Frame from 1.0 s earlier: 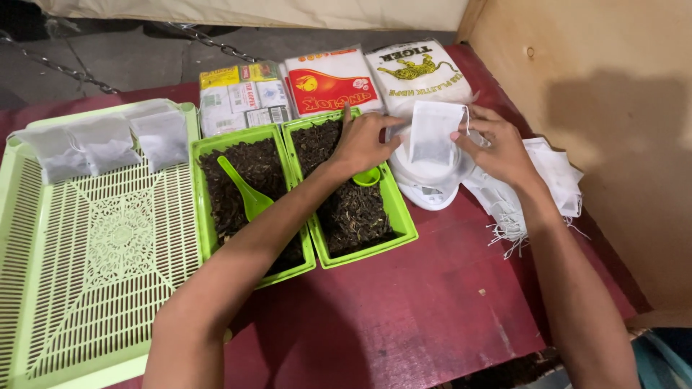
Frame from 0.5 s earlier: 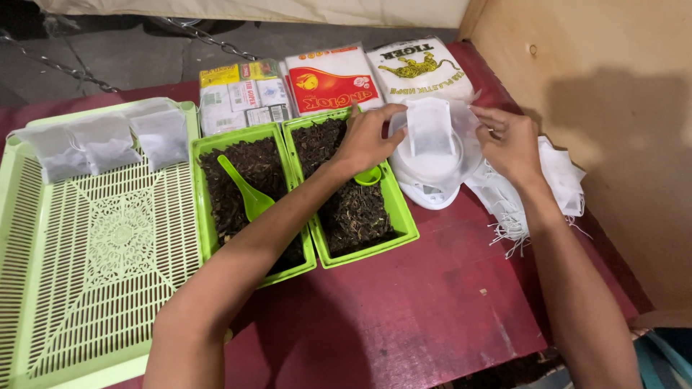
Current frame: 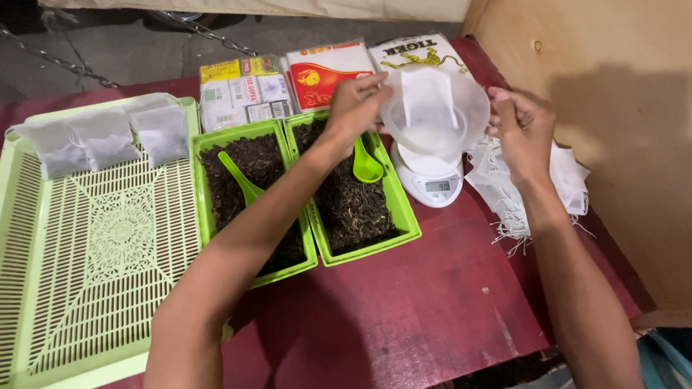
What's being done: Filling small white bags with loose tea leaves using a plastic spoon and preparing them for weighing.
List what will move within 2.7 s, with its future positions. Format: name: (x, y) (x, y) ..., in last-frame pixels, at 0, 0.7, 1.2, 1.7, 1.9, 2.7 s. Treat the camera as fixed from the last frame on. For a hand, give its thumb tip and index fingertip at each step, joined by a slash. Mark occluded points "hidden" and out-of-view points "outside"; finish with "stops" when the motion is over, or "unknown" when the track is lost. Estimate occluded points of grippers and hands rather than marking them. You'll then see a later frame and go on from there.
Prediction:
translucent plastic bowl: (435, 111) (425, 98) (406, 92) (425, 116) (436, 132) (437, 135)
small white filled tea bag: (427, 98) (418, 85) (401, 79) (418, 102) (433, 112) (447, 120)
left hand: (391, 91)/(387, 75) (380, 84)/(373, 67) (366, 80)/(359, 60) (386, 97)/(381, 81) (401, 106)/(398, 88) (397, 113)/(397, 89)
right hand: (507, 98)/(493, 88) (418, 170)/(401, 142) (408, 178)/(395, 152) (492, 113)/(481, 98) (479, 112)/(477, 105) (466, 113)/(471, 108)

